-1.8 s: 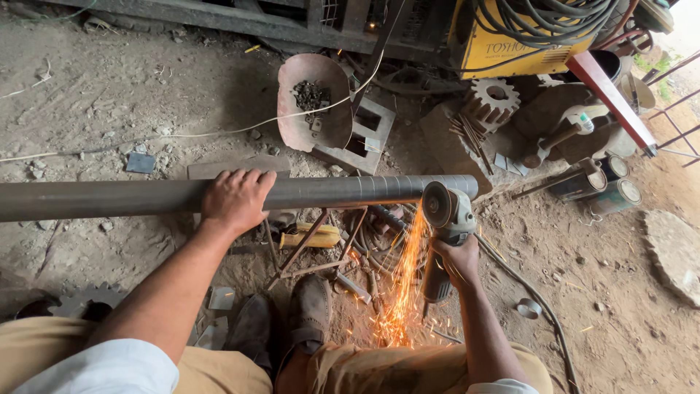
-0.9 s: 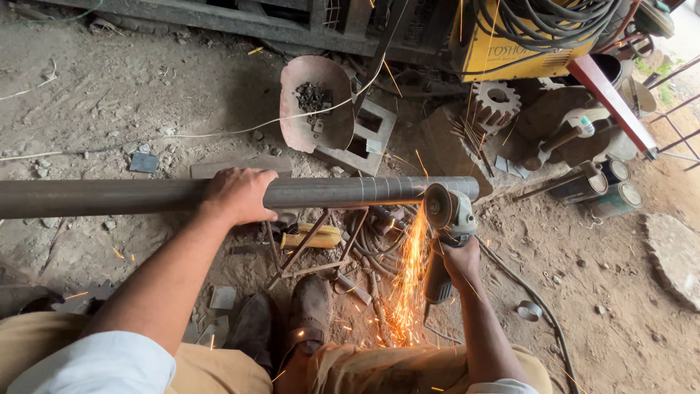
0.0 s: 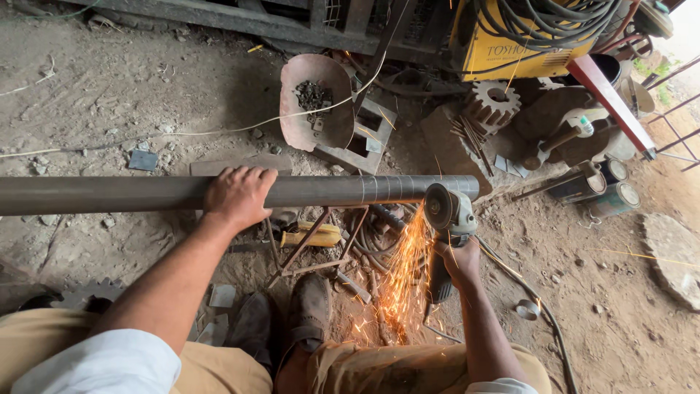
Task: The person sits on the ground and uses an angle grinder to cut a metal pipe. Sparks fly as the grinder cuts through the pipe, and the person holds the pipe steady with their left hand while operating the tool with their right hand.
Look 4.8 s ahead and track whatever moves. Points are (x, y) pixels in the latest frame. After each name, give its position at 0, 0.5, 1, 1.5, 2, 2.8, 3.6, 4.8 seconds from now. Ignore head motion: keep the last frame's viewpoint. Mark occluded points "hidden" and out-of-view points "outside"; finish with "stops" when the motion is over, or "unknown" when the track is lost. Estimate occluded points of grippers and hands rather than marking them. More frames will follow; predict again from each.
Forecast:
angle grinder: (452, 230) (451, 231) (451, 232) (451, 234) (442, 245) (445, 240) stops

